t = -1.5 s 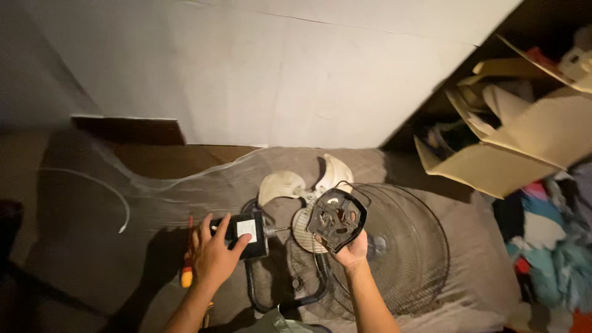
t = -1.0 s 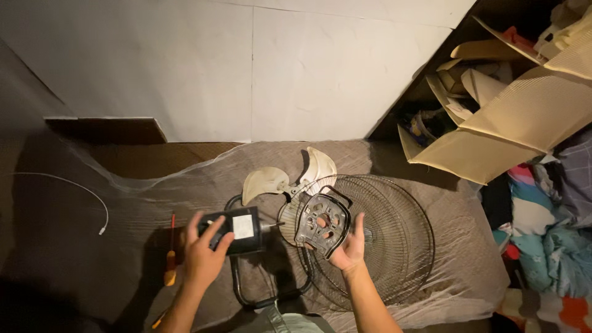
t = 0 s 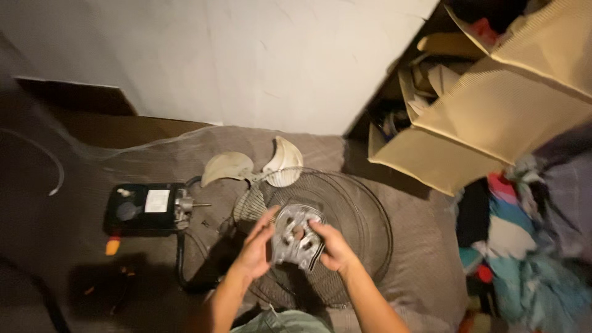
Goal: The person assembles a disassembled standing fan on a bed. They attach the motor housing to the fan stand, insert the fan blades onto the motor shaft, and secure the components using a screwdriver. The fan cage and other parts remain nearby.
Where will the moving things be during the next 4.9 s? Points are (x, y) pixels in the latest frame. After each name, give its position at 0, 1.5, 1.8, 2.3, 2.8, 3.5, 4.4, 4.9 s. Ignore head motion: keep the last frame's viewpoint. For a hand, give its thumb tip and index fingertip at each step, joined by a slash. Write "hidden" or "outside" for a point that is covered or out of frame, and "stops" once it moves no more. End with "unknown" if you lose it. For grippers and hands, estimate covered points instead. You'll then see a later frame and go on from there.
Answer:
dark perforated motor cover plate: (297, 236) (257, 239) (255, 245) (264, 235) (267, 235) (264, 239) (195, 290) (223, 223)
left hand: (271, 227)/(277, 214) (245, 230)/(249, 221) (222, 237)/(233, 229) (230, 237)/(239, 226) (239, 231)/(245, 225) (232, 229)/(240, 224) (156, 296)/(165, 286) (207, 240)/(209, 234)
right hand: (312, 219)/(300, 223) (267, 263)/(261, 237) (280, 241)/(280, 236) (277, 232)/(276, 232) (263, 243)/(261, 238) (298, 234)/(287, 235) (212, 227)/(197, 206) (239, 239)/(240, 202)

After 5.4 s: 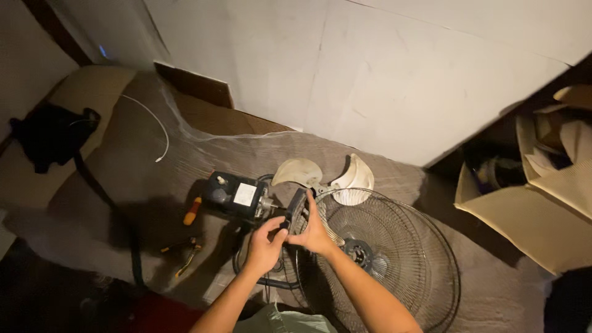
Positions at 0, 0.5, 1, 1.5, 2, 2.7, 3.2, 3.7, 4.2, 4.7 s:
black fan motor on tubular stand: (235, 196) (231, 192) (194, 188) (166, 186) (171, 190) (163, 191) (163, 190) (184, 195) (235, 198) (261, 207)
dark perforated motor cover plate: (296, 212) (259, 194) (212, 187) (175, 184) (187, 190) (169, 187) (166, 183) (209, 192) (257, 197) (277, 201)
left hand: (284, 231)/(282, 219) (214, 203)/(196, 184) (191, 195)/(178, 180) (168, 188)/(144, 169) (163, 191)/(160, 174) (140, 180)/(147, 177) (145, 194)/(143, 177) (183, 201)/(179, 175) (230, 209)/(226, 177) (248, 231)/(258, 194)
right hand: (285, 240)/(309, 190) (259, 228)/(278, 178) (217, 222)/(237, 175) (192, 216)/(206, 171) (223, 194)/(225, 185) (201, 195)/(209, 198) (203, 189)/(214, 187) (237, 193)/(233, 184) (293, 192)/(290, 191) (282, 230)/(307, 211)

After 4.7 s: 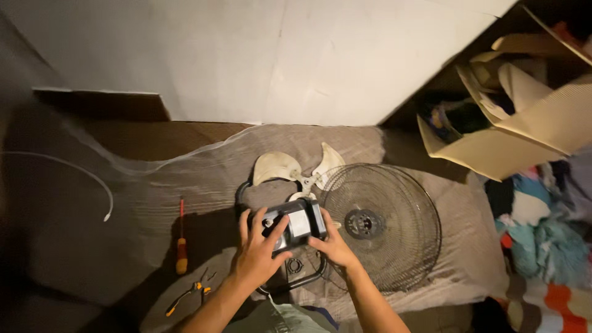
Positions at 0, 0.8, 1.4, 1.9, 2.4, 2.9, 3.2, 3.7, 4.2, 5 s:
black fan motor on tubular stand: (289, 228) (274, 229) (268, 227) (260, 227) (265, 227) (265, 227) (262, 228) (249, 229) (252, 231) (262, 230)
dark perforated motor cover plate: (315, 219) (305, 224) (299, 224) (293, 224) (294, 223) (294, 223) (293, 224) (280, 223) (282, 224) (289, 224)
left hand: (288, 258)/(287, 219) (265, 260)/(267, 216) (255, 258)/(269, 221) (255, 260)/(264, 216) (243, 245)/(255, 255) (285, 228)/(276, 238) (288, 213)/(276, 200) (278, 216)/(274, 213) (270, 223)/(269, 218) (269, 248)/(258, 234)
right hand: (309, 238)/(318, 208) (315, 227)/(301, 204) (306, 214)/(294, 201) (306, 222)/(298, 212) (389, 214)/(360, 244) (350, 208)/(332, 231) (306, 216)/(303, 225) (290, 219)/(287, 219) (292, 218)/(287, 222) (297, 220)/(297, 223)

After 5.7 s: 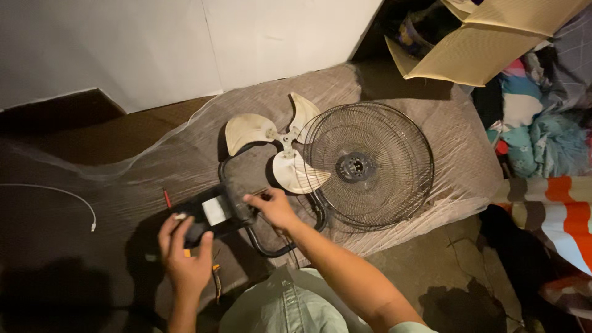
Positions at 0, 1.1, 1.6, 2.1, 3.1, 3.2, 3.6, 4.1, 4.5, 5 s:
black fan motor on tubular stand: (205, 216) (166, 234) (169, 235) (202, 213) (223, 197) (223, 197) (221, 193) (221, 194) (238, 198) (238, 198)
dark perforated motor cover plate: (239, 203) (185, 226) (189, 227) (233, 198) (254, 186) (254, 185) (251, 182) (252, 184) (269, 187) (269, 187)
small metal screws: hidden hidden (271, 199) (271, 199) (271, 199) (274, 203) (270, 204) (271, 208) (317, 202) (358, 195)
left hand: (209, 233)/(191, 216) (158, 249)/(134, 228) (163, 252)/(137, 229) (229, 222)/(189, 203) (254, 210)/(210, 191) (255, 208)/(210, 191) (252, 204)/(207, 187) (253, 206)/(207, 188) (247, 219)/(212, 204) (356, 225)/(351, 205)
right hand: (247, 198)/(249, 197) (294, 211)/(292, 210) (297, 215)/(300, 204) (290, 222)/(291, 217) (272, 210)/(270, 204) (275, 212)/(273, 206) (269, 209)/(268, 207) (269, 215)/(269, 213) (321, 196)/(313, 196) (387, 161)/(335, 176)

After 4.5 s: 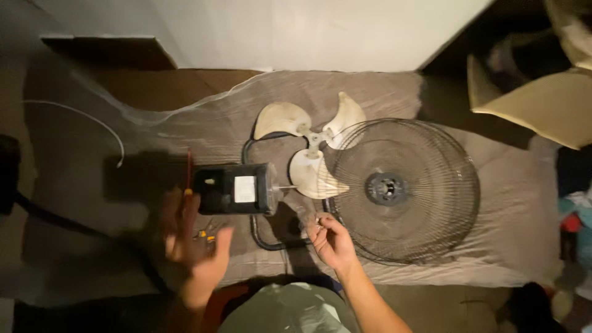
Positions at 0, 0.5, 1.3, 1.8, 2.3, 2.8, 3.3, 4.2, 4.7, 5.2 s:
small metal screws: (320, 223) (360, 240) (346, 230) (349, 222) (371, 239) (369, 240) (368, 236) (367, 235) (374, 221) (373, 217)
left hand: (228, 229)/(195, 204) (348, 270)/(350, 245) (346, 239)/(345, 229) (355, 249)/(359, 238) (352, 232)/(353, 225) (362, 235)/(357, 225) (344, 228)/(342, 219) (368, 228)/(365, 223) (308, 227)/(351, 218) (329, 244)/(343, 225)
right hand: (326, 218)/(318, 214) (409, 209)/(341, 209) (393, 193)/(329, 205) (398, 189)/(329, 194) (404, 188)/(331, 192) (399, 189)/(330, 198) (398, 188)/(332, 195) (398, 185)/(332, 193) (411, 180)/(341, 182) (409, 175)/(340, 179)

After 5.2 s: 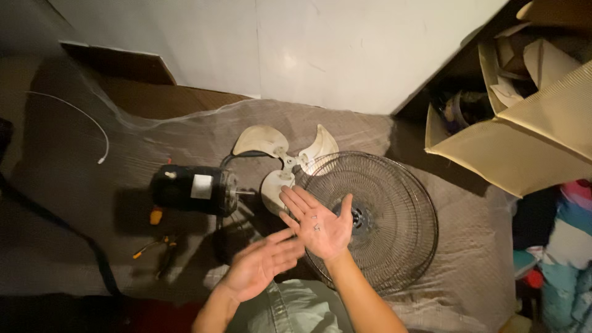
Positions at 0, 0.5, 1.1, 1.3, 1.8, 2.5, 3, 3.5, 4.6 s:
black fan motor on tubular stand: (190, 188) (190, 188) (190, 188) (190, 188) (190, 188) (178, 169) (133, 182) (128, 199) (92, 206)
dark perforated motor cover plate: (227, 191) (227, 191) (227, 191) (227, 191) (227, 191) (220, 177) (149, 177) (140, 198) (102, 207)
red and yellow screwdriver: (156, 216) (156, 216) (156, 216) (156, 216) (156, 216) (141, 172) (68, 136) (55, 158) (5, 156)
left hand: (272, 244)/(293, 233) (263, 230)/(228, 198) (260, 227)/(224, 197) (261, 229)/(234, 196) (206, 226)/(209, 219) (190, 208)/(191, 207) (132, 180)/(136, 178) (116, 190)/(122, 187) (121, 220)/(110, 201)
right hand: (354, 193)/(293, 187) (350, 190)/(291, 188) (347, 189)/(289, 190) (345, 192)/(288, 192) (291, 188)/(279, 198) (243, 208)/(259, 195) (169, 217)/(182, 189) (180, 229)/(182, 223) (207, 233)/(213, 228)

